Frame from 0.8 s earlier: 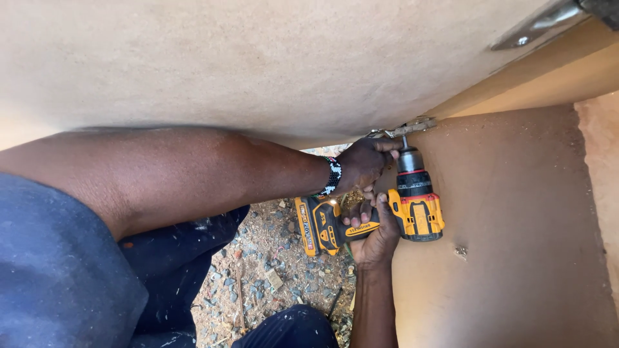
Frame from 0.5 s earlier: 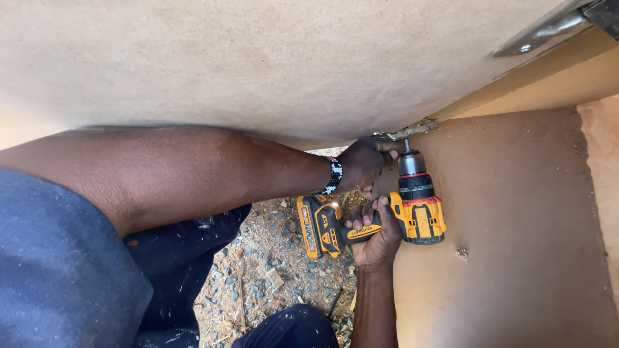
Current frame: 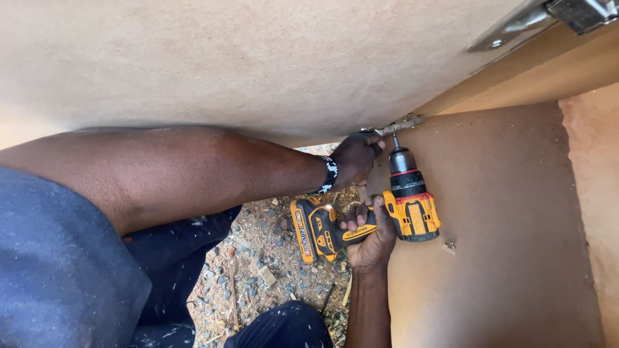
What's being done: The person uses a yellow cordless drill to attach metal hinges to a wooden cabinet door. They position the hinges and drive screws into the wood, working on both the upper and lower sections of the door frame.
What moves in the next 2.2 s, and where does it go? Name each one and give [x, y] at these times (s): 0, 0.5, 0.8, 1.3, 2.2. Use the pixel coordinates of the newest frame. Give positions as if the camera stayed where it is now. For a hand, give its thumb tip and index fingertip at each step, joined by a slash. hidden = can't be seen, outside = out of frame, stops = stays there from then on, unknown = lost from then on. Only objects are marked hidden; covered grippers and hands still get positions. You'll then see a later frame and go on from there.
yellow cordless drill: [394, 214] [404, 231] [433, 213] stops
left hand: [380, 144]/[386, 145] [385, 142]/[390, 149] [389, 151]/[391, 158] [383, 145]/[381, 157] [387, 147]/[387, 170]
right hand: [381, 202]/[370, 203] [391, 223]/[383, 218] [421, 211]/[418, 217] [387, 133]/[388, 130] [378, 177]/[378, 174]

